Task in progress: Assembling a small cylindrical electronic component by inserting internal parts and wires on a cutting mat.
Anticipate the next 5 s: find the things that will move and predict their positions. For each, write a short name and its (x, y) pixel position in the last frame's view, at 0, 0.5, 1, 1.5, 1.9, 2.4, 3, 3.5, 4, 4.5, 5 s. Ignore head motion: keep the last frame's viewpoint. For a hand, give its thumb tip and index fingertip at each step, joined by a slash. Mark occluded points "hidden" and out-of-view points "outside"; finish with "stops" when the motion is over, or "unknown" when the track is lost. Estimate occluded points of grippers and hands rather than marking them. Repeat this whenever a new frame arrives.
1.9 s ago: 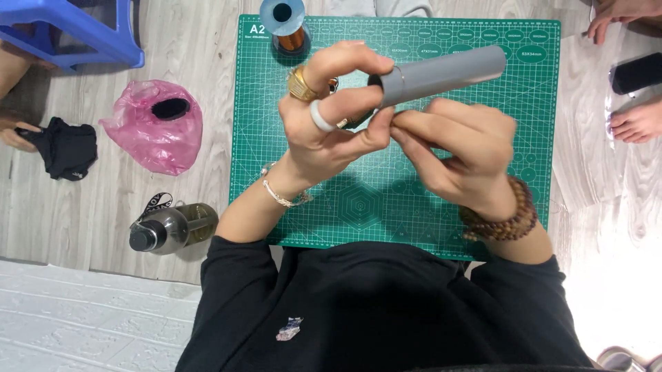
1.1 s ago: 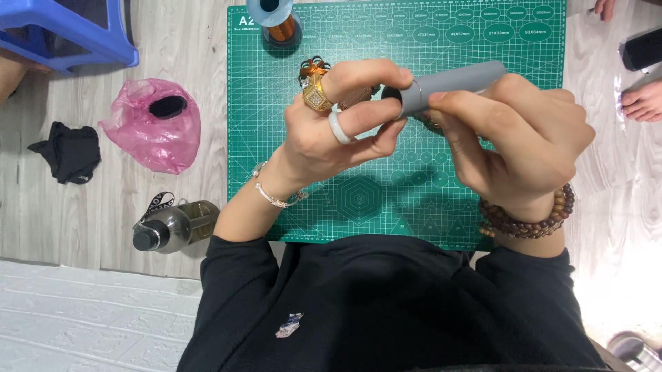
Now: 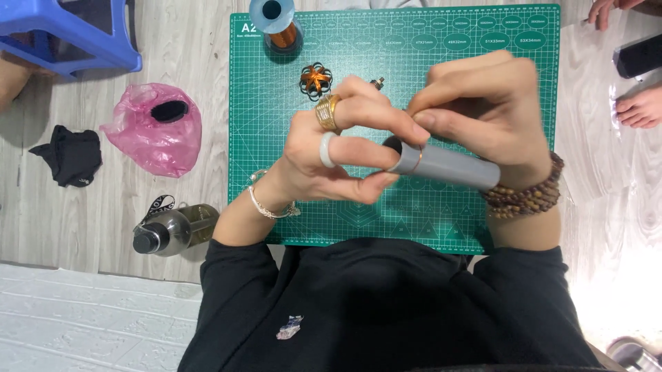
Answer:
gray plastic tube: (443, 164) (433, 67) (431, 61) (437, 81) (434, 92) (428, 93) (418, 98) (419, 118) (427, 149) (404, 129) (386, 109)
thin copper wire piece: (420, 155) (385, 77) (381, 71) (402, 86) (413, 95) (411, 92) (413, 93) (417, 110) (413, 134) (396, 123) (390, 95)
left hand: (401, 177)/(390, 176) (376, 105)/(371, 96) (373, 94)/(371, 86) (392, 113)/(391, 101) (400, 122)/(397, 111) (398, 118)/(397, 108) (396, 122)/(399, 115) (395, 141)/(395, 131) (385, 157)/(388, 148) (378, 137)/(375, 132) (384, 121)/(376, 124)
right hand: (417, 125)/(416, 121) (376, 125)/(371, 126) (381, 120)/(376, 116) (414, 98)/(416, 101) (422, 86)/(428, 89) (423, 85)/(429, 87) (426, 77)/(429, 76) (424, 103)/(430, 103) (421, 120)/(420, 121) (407, 109)/(413, 111) (402, 94)/(408, 97)

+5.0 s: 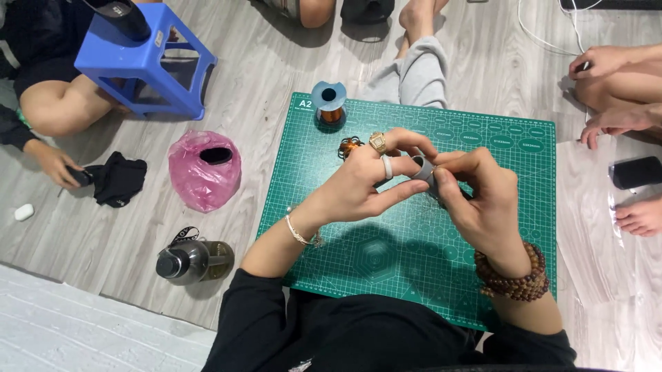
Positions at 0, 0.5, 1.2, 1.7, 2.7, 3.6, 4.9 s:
gray plastic tube: (428, 178) (434, 181) (439, 199) (439, 203) (441, 196) (439, 197) (439, 179)
thin copper wire piece: (430, 168) (427, 169) (430, 189) (429, 190) (430, 184) (433, 189) (439, 174)
left hand: (426, 185)/(418, 187) (417, 183)/(412, 179) (418, 207)/(414, 198) (419, 211)/(413, 201) (423, 202)/(418, 192) (421, 206)/(417, 197) (421, 186)/(428, 174)
right hand: (438, 170)/(442, 172) (445, 176)/(450, 175) (447, 189)/(451, 181) (438, 183)/(439, 180) (457, 168)/(466, 166) (436, 169)/(438, 170) (446, 151)/(449, 152)

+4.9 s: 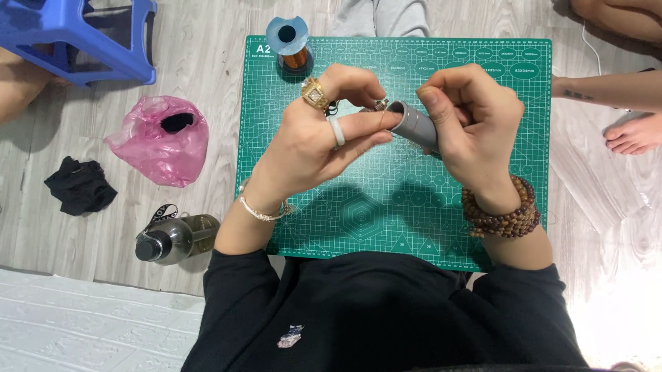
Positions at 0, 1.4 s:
gray plastic tube: (417, 126) (448, 93)
thin copper wire piece: (416, 120) (445, 85)
left hand: (394, 138)/(401, 122) (380, 27)/(379, 22)
right hand: (424, 91)/(428, 91) (454, 74)/(452, 78)

